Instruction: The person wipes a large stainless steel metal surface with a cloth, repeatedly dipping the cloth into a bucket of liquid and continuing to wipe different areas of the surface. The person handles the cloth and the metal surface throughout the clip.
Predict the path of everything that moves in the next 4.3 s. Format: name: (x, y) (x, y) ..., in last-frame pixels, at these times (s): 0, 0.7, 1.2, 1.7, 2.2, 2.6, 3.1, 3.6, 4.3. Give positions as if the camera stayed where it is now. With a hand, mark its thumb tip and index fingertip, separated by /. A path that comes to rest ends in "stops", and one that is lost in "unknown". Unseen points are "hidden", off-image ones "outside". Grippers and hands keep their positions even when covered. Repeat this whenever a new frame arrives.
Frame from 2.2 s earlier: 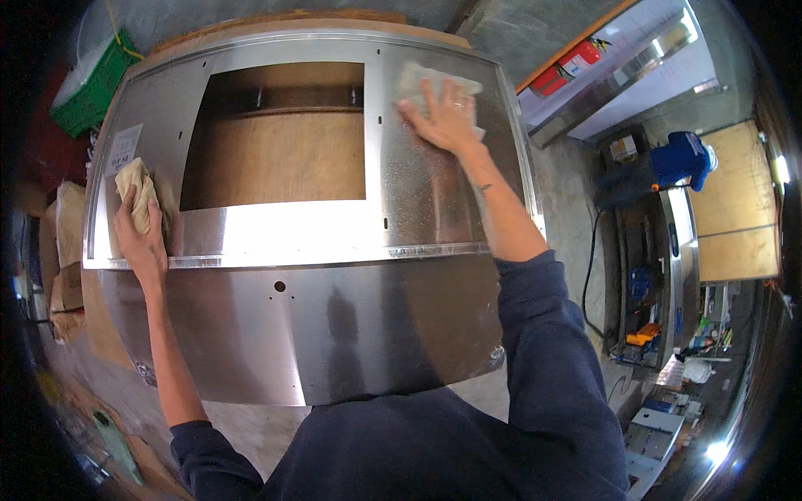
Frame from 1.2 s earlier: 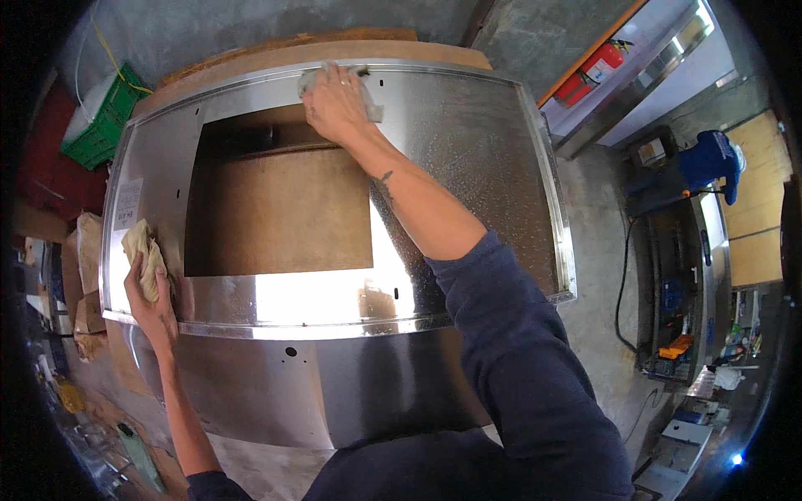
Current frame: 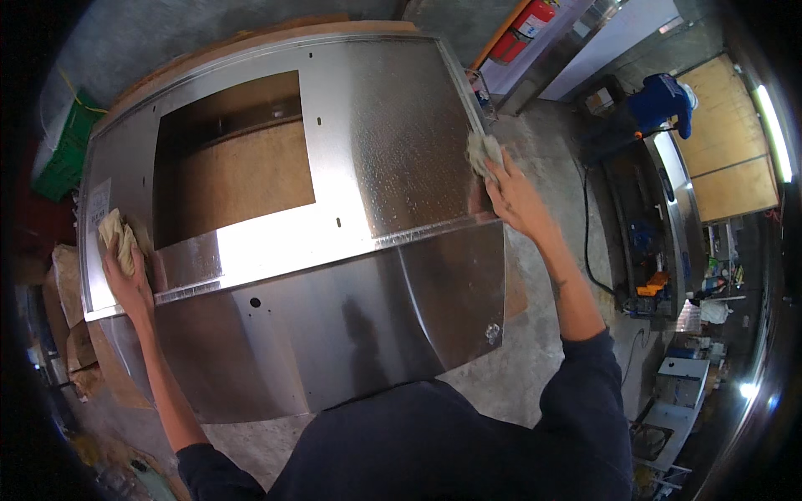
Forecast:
grey cloth: (484, 153) (216, 250) (454, 197) (304, 231) (125, 285) (155, 278) (105, 262) (103, 230) (121, 136)
yellow chamois cloth: (119, 239) (122, 236) (119, 236) (56, 303) (102, 343) (113, 340) (118, 344) stops
left hand: (132, 246)/(116, 235) (133, 240)/(116, 228) (134, 239)/(117, 228) (57, 306)/(51, 303) (105, 341)/(100, 338) (121, 343)/(114, 340) (127, 347)/(118, 345) (132, 348)/(123, 344) (128, 354)/(123, 350)
right hand: (491, 178)/(489, 158) (196, 296)/(192, 264) (447, 223)/(443, 198) (297, 266)/(291, 231) (134, 314)/(121, 289) (161, 300)/(151, 278) (93, 280)/(90, 254) (96, 257)/(92, 226) (114, 129)/(117, 111)

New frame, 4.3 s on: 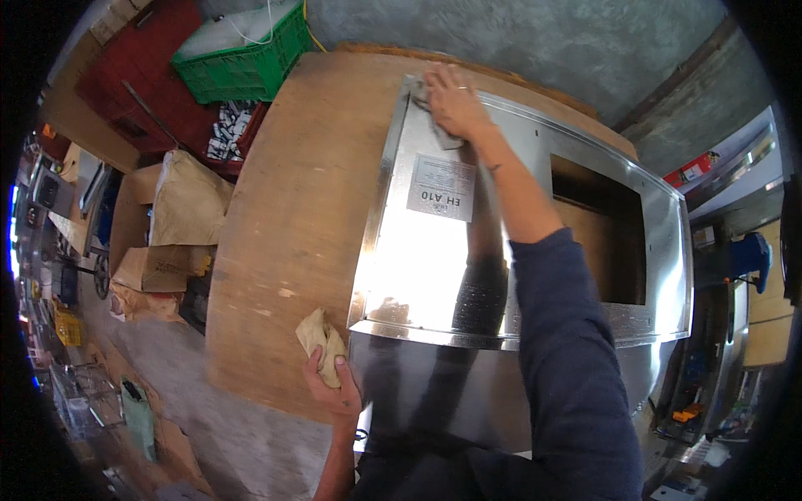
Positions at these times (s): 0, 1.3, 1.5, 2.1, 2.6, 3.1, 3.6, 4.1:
grey cloth: (434, 106) (638, 195) (630, 189) (530, 232) (533, 163) (516, 249) (430, 242) (684, 313)
left hand: (337, 362)/(318, 350) (322, 352)/(306, 338) (324, 353)/(306, 341) (331, 352)/(313, 339) (337, 351)/(320, 338) (339, 354)/(321, 342) (331, 347)/(311, 335) (327, 344)/(308, 330)
right hand: (435, 93)/(435, 73) (648, 176)/(652, 165) (625, 167)/(629, 156) (519, 252)/(504, 220) (514, 154)/(505, 133) (506, 239)/(486, 204) (399, 260)/(403, 225) (689, 317)/(685, 308)

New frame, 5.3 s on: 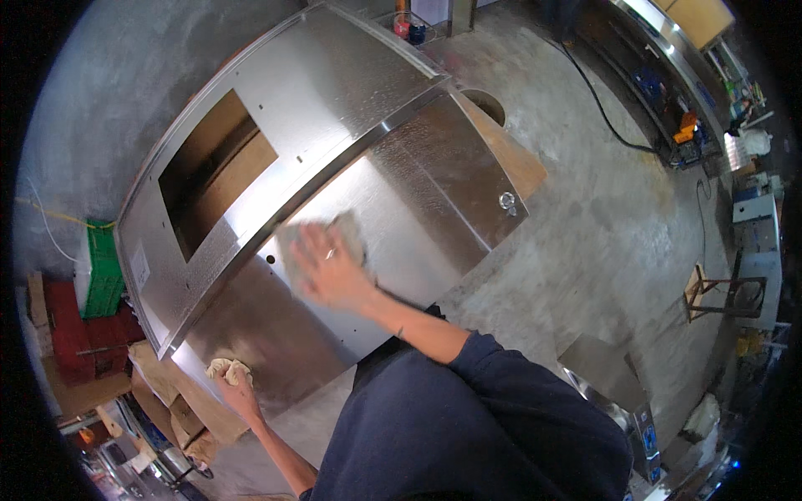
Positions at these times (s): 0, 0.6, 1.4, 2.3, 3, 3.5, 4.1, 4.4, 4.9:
grey cloth: (323, 248) (372, 145) (373, 228) (497, 169) (496, 204) (352, 303) (209, 347) (293, 240) (198, 331)
yellow chamois cloth: (229, 371) (229, 368) (230, 374) (230, 368) (229, 362) (193, 409) (298, 450) (316, 458) (333, 462)
left hand: (235, 370)/(225, 368) (239, 365)/(228, 365) (238, 369)/(225, 367) (231, 360)/(219, 360) (234, 358)/(221, 354) (193, 419)/(189, 413) (294, 447)/(290, 446) (312, 452)/(310, 452) (327, 455)/(326, 456)
right hand: (307, 272)/(308, 231) (332, 151)/(365, 124) (346, 245)/(364, 209) (480, 170)/(501, 152) (492, 205)/(520, 195) (341, 320)/(338, 290) (215, 367)/(194, 356) (290, 247)/(272, 220) (204, 349)/(184, 329)

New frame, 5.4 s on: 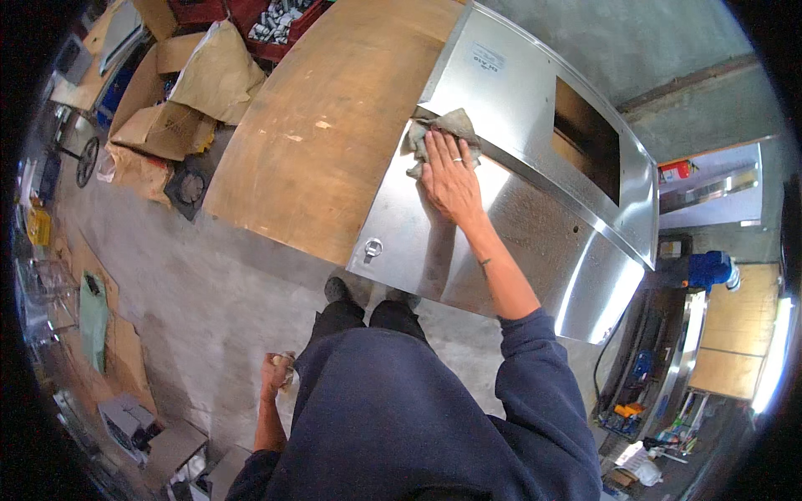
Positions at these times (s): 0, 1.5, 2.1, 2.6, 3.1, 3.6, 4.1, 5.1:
grey cloth: (442, 138) (410, 148) (404, 192) (380, 245) (437, 122) (469, 59) (464, 84) (452, 83)
yellow chamois cloth: (284, 368) (290, 380) (239, 367) (249, 381) (185, 293) (221, 145) (221, 148) (223, 151)
left hand: (288, 358)/(280, 357) (287, 368)/(283, 369) (232, 357)/(233, 358) (243, 364)/(245, 366) (185, 300)/(181, 296) (224, 149)/(217, 146) (225, 151)/(218, 150) (226, 156)/(219, 155)
right hand: (426, 165)/(430, 133) (388, 165)/(390, 155) (392, 218)/(402, 194) (367, 275)/(374, 248) (425, 153)/(431, 130) (455, 64)/(465, 53) (452, 104)/(456, 99) (442, 91)/(449, 77)

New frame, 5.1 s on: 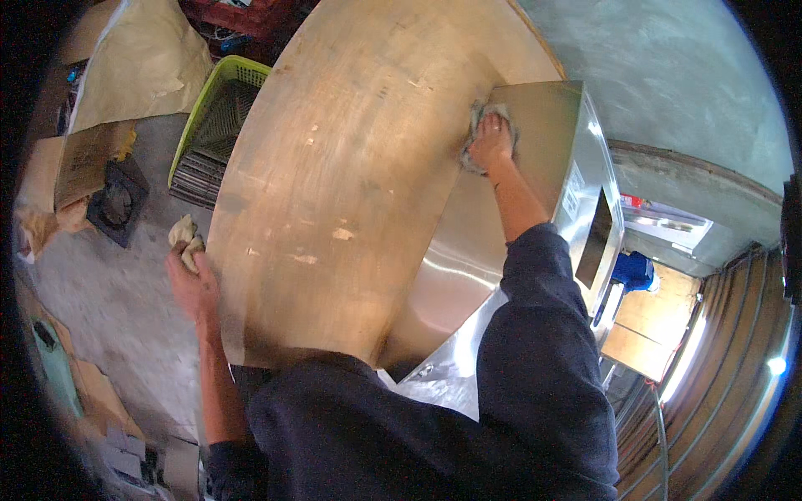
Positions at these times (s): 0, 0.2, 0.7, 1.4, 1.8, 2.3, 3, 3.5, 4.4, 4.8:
grey cloth: (486, 133) (467, 191) (392, 326) (450, 323) (517, 313) (486, 308) (394, 330) (364, 327) (436, 327) (506, 325)
yellow chamois cloth: (187, 239) (190, 229) (156, 292) (212, 387) (224, 388) (239, 389) hidden hidden hidden hidden
left hand: (195, 252)/(181, 243) (199, 236)/(185, 229) (161, 303)/(149, 294) (218, 391)/(205, 384) (236, 412)/(224, 408) (244, 386)/(231, 379) (197, 352)/(186, 341) (160, 334)/(151, 321) (237, 323)/(228, 305) (329, 342)/(318, 327)
right hand: (473, 141)/(482, 120) (449, 209)/(460, 182) (386, 352)/(388, 331) (449, 338)/(475, 324) (519, 310)/(535, 308) (483, 327)/(499, 313) (422, 344)/(416, 346) (395, 345)/(389, 344) (465, 348)/(450, 344) (523, 341)/(510, 340)

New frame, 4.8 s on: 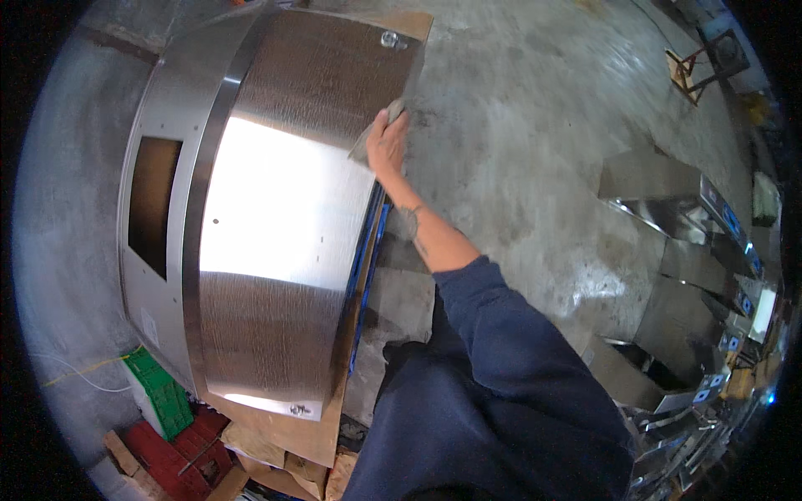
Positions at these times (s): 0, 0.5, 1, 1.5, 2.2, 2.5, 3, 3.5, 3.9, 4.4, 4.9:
grey cloth: (376, 133) (370, 184) (502, 61) outside outside outside outside outside hidden hidden hidden
yellow chamois cloth: hidden hidden hidden hidden (441, 8) outside outside outside outside outside outside
left hand: (347, 401)/(340, 400) (358, 367)/(347, 366) (401, 303)/(391, 305) (456, 231)/(445, 236) outside/(434, 28) outside outside outside outside outside outside
right hand: (381, 111)/(405, 111) (374, 161)/(395, 153) (499, 55)/(503, 73) outside outside outside outside outside outside outside outside

